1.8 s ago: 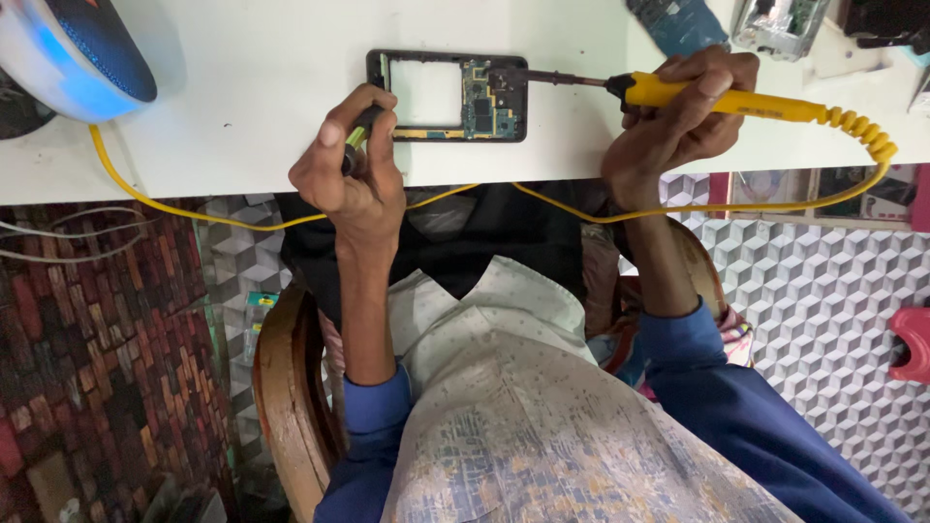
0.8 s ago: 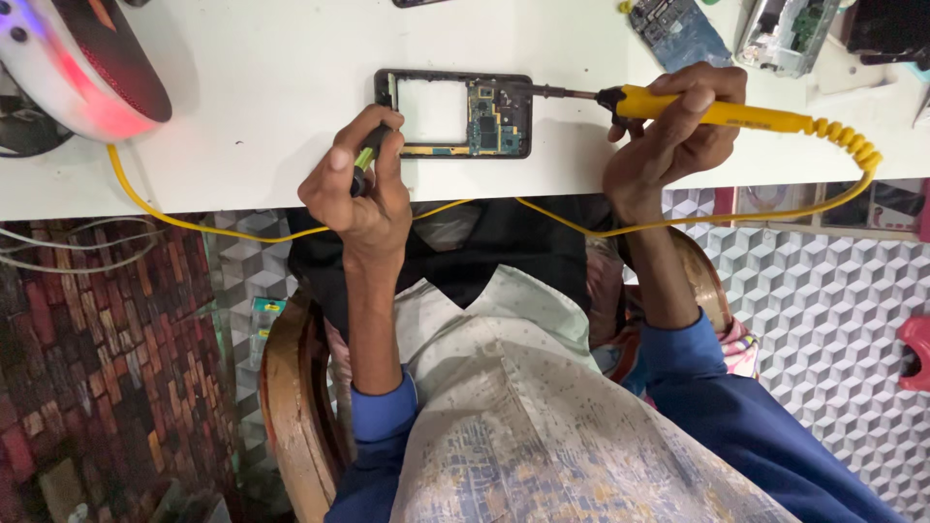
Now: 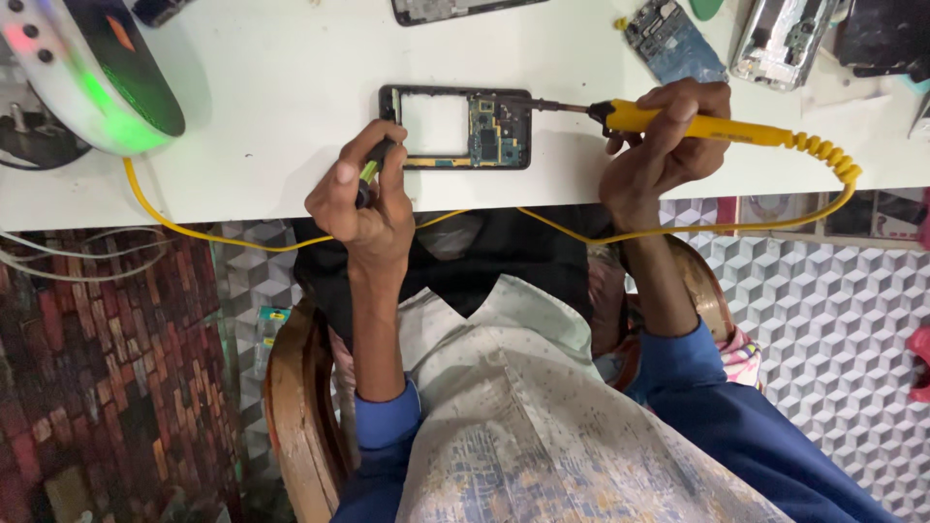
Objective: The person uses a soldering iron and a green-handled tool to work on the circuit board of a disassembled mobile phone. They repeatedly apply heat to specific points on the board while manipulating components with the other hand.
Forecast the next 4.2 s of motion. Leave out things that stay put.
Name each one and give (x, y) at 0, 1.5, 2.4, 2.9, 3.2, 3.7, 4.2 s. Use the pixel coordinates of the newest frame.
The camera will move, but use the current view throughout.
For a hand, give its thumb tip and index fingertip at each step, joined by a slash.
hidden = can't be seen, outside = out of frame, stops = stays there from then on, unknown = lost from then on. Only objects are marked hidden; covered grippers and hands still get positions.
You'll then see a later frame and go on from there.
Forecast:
yellow soldering iron: (639, 119) (588, 57) (557, 70) (615, 98) (659, 116) (628, 140) (618, 143)
green-handled screwdriver: (369, 171) (357, 196) stops
left hand: (401, 140)/(350, 160) (386, 168)/(342, 184) (395, 160)/(342, 176) (394, 163)/(341, 184) stops
right hand: (692, 106)/(659, 100) (550, 61)/(574, 62) (513, 68)/(545, 81) (604, 88)/(620, 72) (617, 144)/(672, 110) (602, 157)/(630, 132) (592, 154)/(618, 135)

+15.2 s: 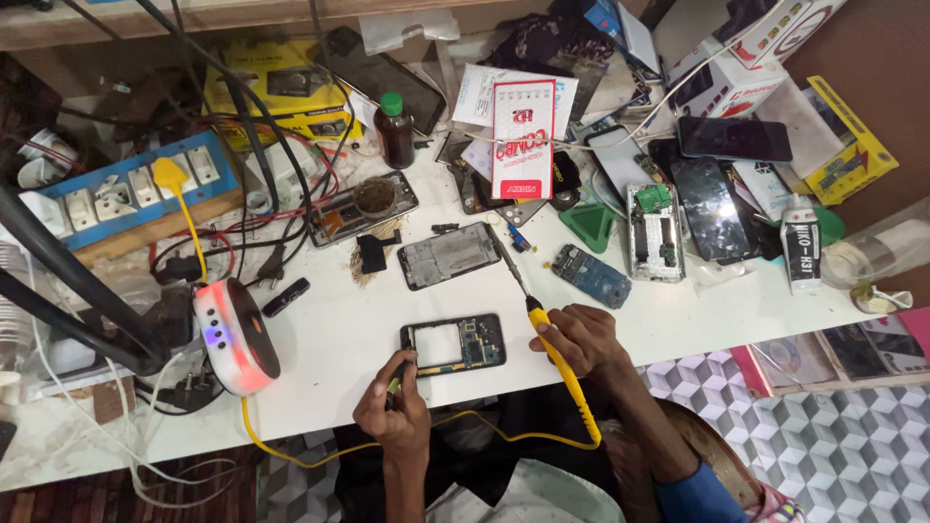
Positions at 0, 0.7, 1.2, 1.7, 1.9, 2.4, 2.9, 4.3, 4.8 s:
yellow soldering iron: (542, 324) (538, 323) (540, 324) (543, 334) (546, 325) (510, 271) (476, 238) (583, 215) (586, 204)
green-handled screwdriver: (394, 386) (393, 385) (389, 384) (388, 385) (389, 384) (393, 380) (394, 382) (382, 403) (559, 394)
left hand: (411, 363)/(379, 377) (412, 361)/(378, 379) (409, 363)/(377, 377) (407, 363)/(373, 378) (407, 363)/(373, 379) (411, 360)/(379, 377) (411, 358)/(380, 378) (400, 378)/(361, 396) (561, 386)/(573, 373)
right hand: (527, 340)/(539, 321) (524, 336)/(538, 319) (525, 336)/(536, 326) (530, 346)/(543, 336) (538, 341)/(549, 332) (505, 280)/(513, 271) (477, 249)/(473, 237) (574, 208)/(566, 206) (610, 213)/(600, 197)

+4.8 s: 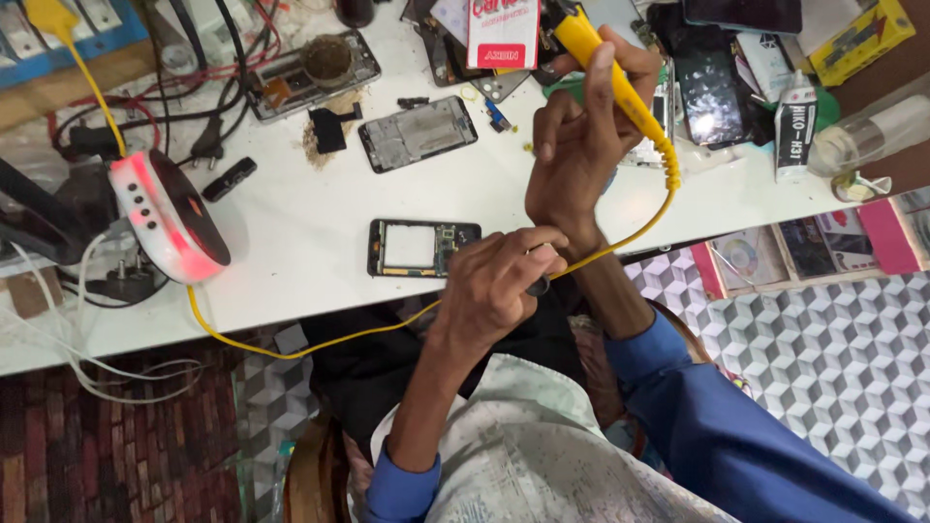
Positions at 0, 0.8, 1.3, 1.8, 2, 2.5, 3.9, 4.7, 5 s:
yellow soldering iron: (586, 46) (558, 110) (495, 105) (506, 111) (511, 107) (506, 118) (505, 121) (436, 55) (397, 78)
green-handled screwdriver: (535, 276) (318, 230) (392, 293) (428, 282) (410, 286) (349, 254) (292, 273) (305, 269) (320, 267)
black phone frame with circuit board: (424, 248) (413, 244) (428, 246) (422, 237) (403, 237) (388, 239) (388, 240) (396, 235) (407, 243)
left hand: (537, 270)/(552, 252) (332, 224)/(281, 204) (401, 281)/(372, 280) (439, 269)/(420, 270) (416, 276)/(394, 274) (363, 257)/(339, 219) (310, 257)/(264, 251) (326, 255)/(282, 270) (339, 249)/(300, 263)
right hand: (615, 56)/(603, 39) (579, 124)/(570, 103) (501, 114)/(505, 96) (514, 116)/(515, 103) (517, 113)/(520, 100) (514, 123)/(514, 112) (508, 131)/(516, 117) (433, 79)/(443, 63) (395, 90)/(403, 73)

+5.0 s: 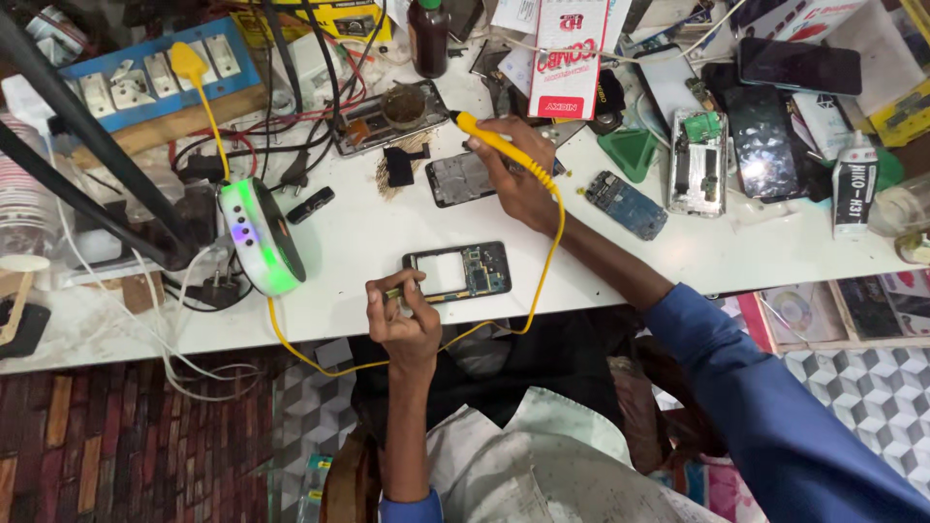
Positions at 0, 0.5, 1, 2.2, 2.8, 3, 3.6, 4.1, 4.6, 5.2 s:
yellow soldering iron: (477, 131) (470, 136) (467, 138) (606, 165) (663, 236) (702, 248) outside (894, 217) (745, 238) (689, 267)
green-handled screwdriver: (392, 293) (392, 289) (390, 294) (370, 290) (407, 285) (415, 288) (432, 296) (424, 287) (416, 284) (418, 291)
left hand: (408, 278)/(379, 289) (410, 276)/(375, 282) (409, 279)/(374, 288) (384, 286)/(345, 282) (418, 279)/(417, 268) (424, 279)/(422, 269) (431, 283)/(445, 280) (426, 297)/(435, 297) (428, 291)/(432, 278) (427, 283)/(411, 287)
right hand: (474, 141)/(482, 126) (468, 150)/(472, 135) (471, 153)/(472, 132) (637, 182)/(614, 157) (708, 252)/(672, 225) (734, 277)/(713, 242) outside outside (782, 274)/(759, 245) (703, 292)/(709, 269)

